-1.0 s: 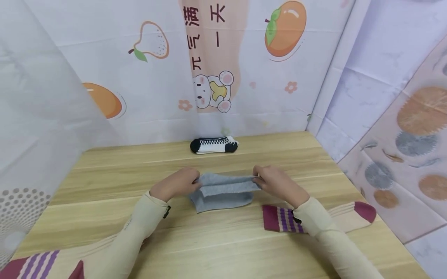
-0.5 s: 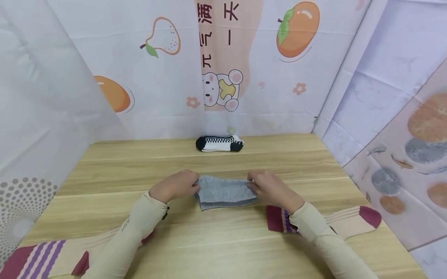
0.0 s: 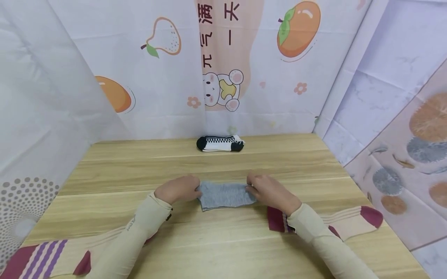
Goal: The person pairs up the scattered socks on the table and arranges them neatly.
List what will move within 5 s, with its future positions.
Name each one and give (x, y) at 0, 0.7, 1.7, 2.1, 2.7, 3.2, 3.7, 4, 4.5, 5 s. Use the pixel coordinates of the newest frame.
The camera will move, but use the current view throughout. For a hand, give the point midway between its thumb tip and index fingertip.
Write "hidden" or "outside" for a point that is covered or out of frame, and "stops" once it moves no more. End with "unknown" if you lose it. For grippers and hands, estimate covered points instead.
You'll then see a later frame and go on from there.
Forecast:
gray ankle sock: (226, 195) (229, 195) (227, 186) (226, 174) (223, 158) stops
left hand: (194, 195) (218, 203) (215, 195) (215, 181) (214, 166) (215, 164) (205, 169) (187, 179) (155, 193) (116, 198)
right hand: (247, 190) (235, 204) (234, 196) (231, 183) (229, 166) (229, 166) (218, 176) (203, 185) (176, 198) (153, 211)

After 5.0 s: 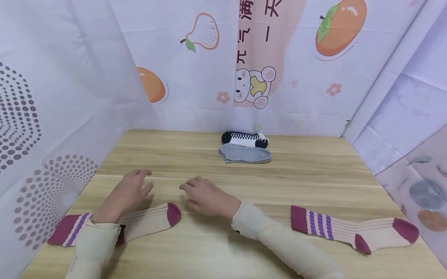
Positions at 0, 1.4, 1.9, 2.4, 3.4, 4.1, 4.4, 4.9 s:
beige sock with purple stripes: (127, 226) (121, 224) (131, 222) (138, 214) (184, 197) (226, 188) (245, 185) (261, 183)
left hand: (148, 180) (83, 217) unknown
right hand: (180, 197) (173, 212) (186, 204) (190, 199) (234, 187) (272, 186) (289, 184) (305, 184)

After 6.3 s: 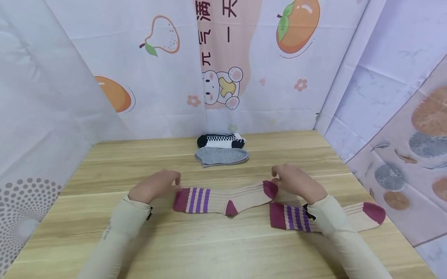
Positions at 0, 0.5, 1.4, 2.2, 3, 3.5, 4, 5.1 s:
beige sock with purple stripes: (347, 217) (347, 217) (347, 217) (344, 219) (342, 218) (335, 211) (316, 205) (241, 202)
left hand: (178, 190) (214, 186) (264, 199) (281, 210) (277, 213) (270, 205) (246, 197) (182, 201)
right hand: (274, 181) (299, 182) (358, 196) (369, 213) (383, 216) (386, 213) (366, 207) (305, 193)

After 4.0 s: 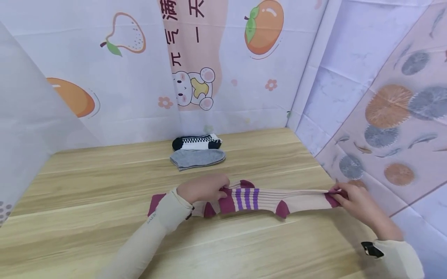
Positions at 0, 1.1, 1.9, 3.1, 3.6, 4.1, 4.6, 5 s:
beige sock with purple stripes: (281, 201) (212, 203) (190, 203) (197, 201) (199, 202) (200, 202) (197, 201) (197, 198)
left hand: (223, 197) (156, 207) (137, 210) (154, 197) (157, 196) (189, 214) (191, 219) (190, 214)
right hand: (333, 196) (279, 188) (251, 189) (249, 188) (248, 187) (227, 203) (224, 212) (223, 207)

